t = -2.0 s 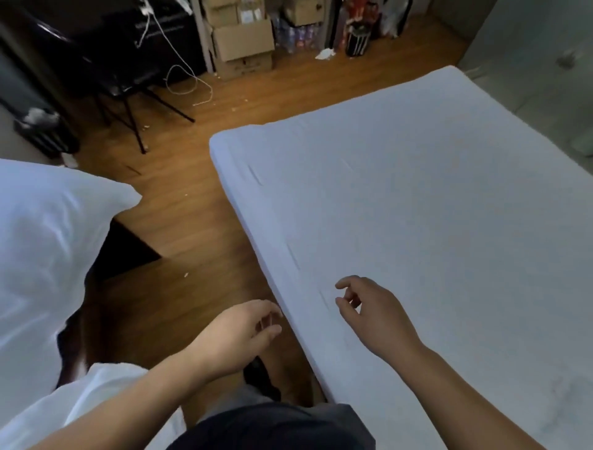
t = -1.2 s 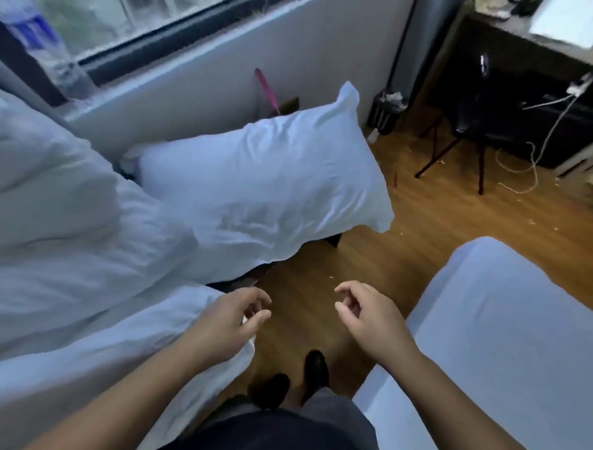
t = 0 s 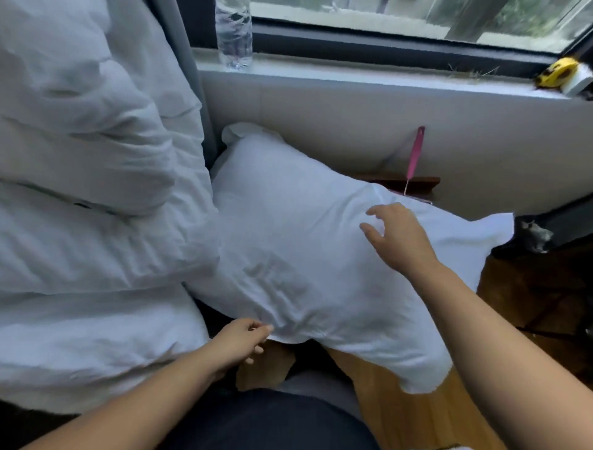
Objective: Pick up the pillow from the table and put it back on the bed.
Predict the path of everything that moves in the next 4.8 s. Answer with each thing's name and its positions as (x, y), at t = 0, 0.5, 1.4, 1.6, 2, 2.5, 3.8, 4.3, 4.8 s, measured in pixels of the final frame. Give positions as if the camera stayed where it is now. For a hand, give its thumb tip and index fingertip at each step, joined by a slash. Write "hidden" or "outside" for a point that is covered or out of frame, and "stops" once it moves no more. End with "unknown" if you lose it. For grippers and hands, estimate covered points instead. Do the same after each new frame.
white pillow: (334, 264) (350, 258) (433, 283) (459, 281) (498, 309) outside outside outside hidden
left hand: (270, 324)/(269, 331) (325, 298)/(312, 308) (359, 348)/(366, 330) (409, 375)/(403, 350) (460, 418)/(435, 382) outside outside unknown
right hand: (363, 224)/(369, 211) (360, 187)/(375, 194) (462, 159)/(467, 182) (497, 158)/(491, 180) (479, 197)/(494, 199) outside/(558, 331) outside unknown

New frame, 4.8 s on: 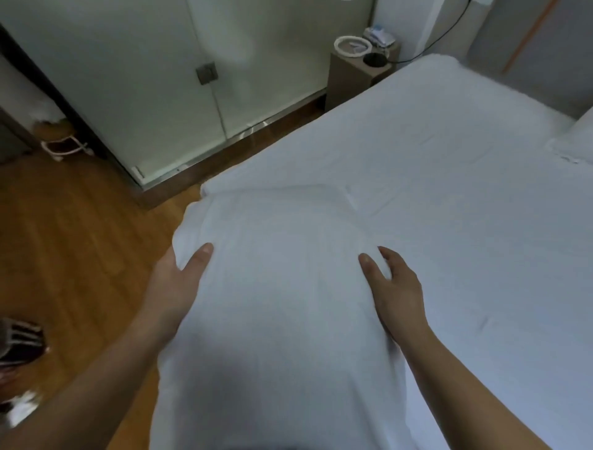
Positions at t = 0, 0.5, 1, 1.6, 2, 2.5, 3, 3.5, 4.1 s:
white pillow: (283, 311) (176, 175) (160, 100) (179, 40) (177, 18) (217, 3) outside outside outside
left hand: (204, 241)/(194, 233) (125, 117)/(131, 126) (131, 50)/(135, 52) (164, 1)/(167, 5) outside outside outside outside outside
right hand: (366, 254)/(372, 248) (244, 147)/(268, 149) (219, 83)/(243, 93) (227, 29)/(244, 42) (217, 15)/(235, 31) outside/(265, 16) outside/(338, 3) outside outside

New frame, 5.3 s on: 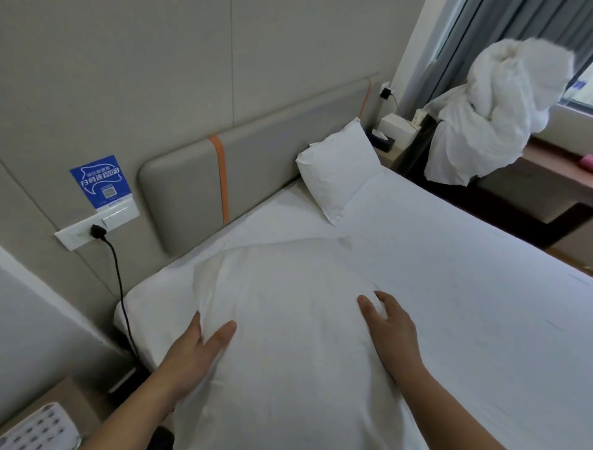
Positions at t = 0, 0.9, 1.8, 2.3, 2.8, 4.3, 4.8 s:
white pillow: (295, 348) (268, 249) (260, 242) (266, 237) (264, 231) (251, 229) (254, 230)
left hand: (228, 318)/(212, 296) (296, 180)/(297, 165) (228, 222)/(214, 214) (263, 218)/(270, 206) (230, 211)/(225, 209) (184, 228)/(179, 234) (179, 240)/(172, 246)
right hand: (363, 296)/(374, 288) (339, 236)/(340, 237) (285, 258)/(293, 265) unknown

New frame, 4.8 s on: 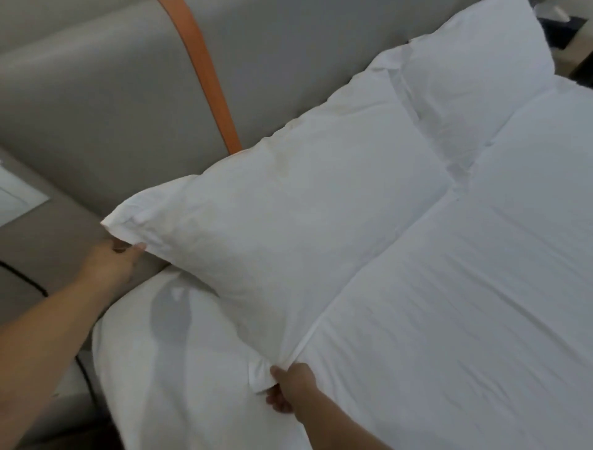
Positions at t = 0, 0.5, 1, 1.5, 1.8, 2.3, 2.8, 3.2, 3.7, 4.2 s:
white pillow: (301, 209) (300, 210) (287, 221) (304, 206) stops
left hand: (143, 243)/(136, 252) (175, 247)/(174, 245) (166, 266)/(168, 274) outside outside unknown
right hand: (273, 371)/(272, 383) (269, 385)/(273, 386) (251, 392)/(264, 398) outside outside unknown

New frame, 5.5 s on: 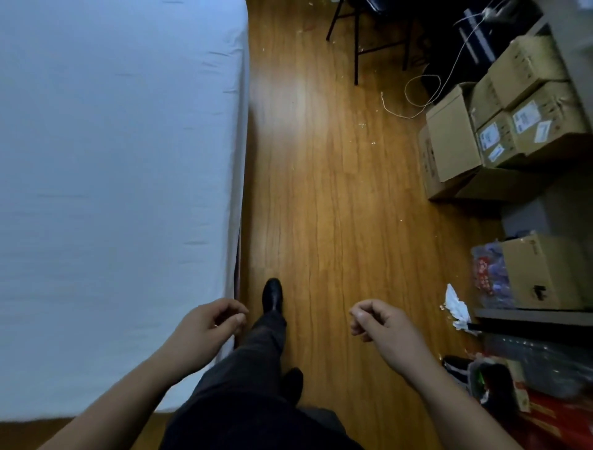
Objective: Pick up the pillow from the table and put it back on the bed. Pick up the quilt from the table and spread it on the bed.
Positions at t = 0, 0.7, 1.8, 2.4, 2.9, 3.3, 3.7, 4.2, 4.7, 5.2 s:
left hand: (241, 317)/(249, 318) (272, 28)/(280, 26) outside outside outside outside outside outside outside outside
right hand: (355, 311)/(349, 317) (372, 56)/(364, 62) outside outside outside outside outside outside outside outside

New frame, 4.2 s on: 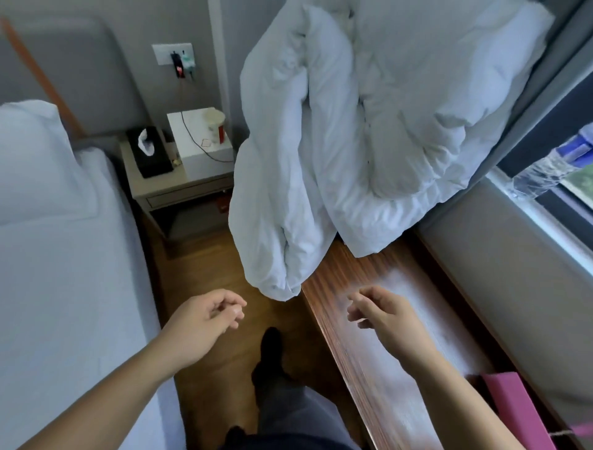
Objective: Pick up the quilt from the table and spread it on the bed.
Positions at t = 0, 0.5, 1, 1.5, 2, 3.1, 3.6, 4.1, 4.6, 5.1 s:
white quilt: (371, 130) (371, 130) (362, 119) (355, 119) (353, 131) (359, 13) outside hidden outside outside
left hand: (235, 305)/(245, 306) (264, 119)/(272, 116) (296, 63)/(270, 82) (343, 54)/(343, 87) (284, 82)/(244, 75) outside unknown
right hand: (355, 294)/(348, 300) (411, 95)/(408, 91) (424, 68)/(475, 23) (329, 84)/(375, 79) (361, 113)/(377, 114) outside outside outside outside outside

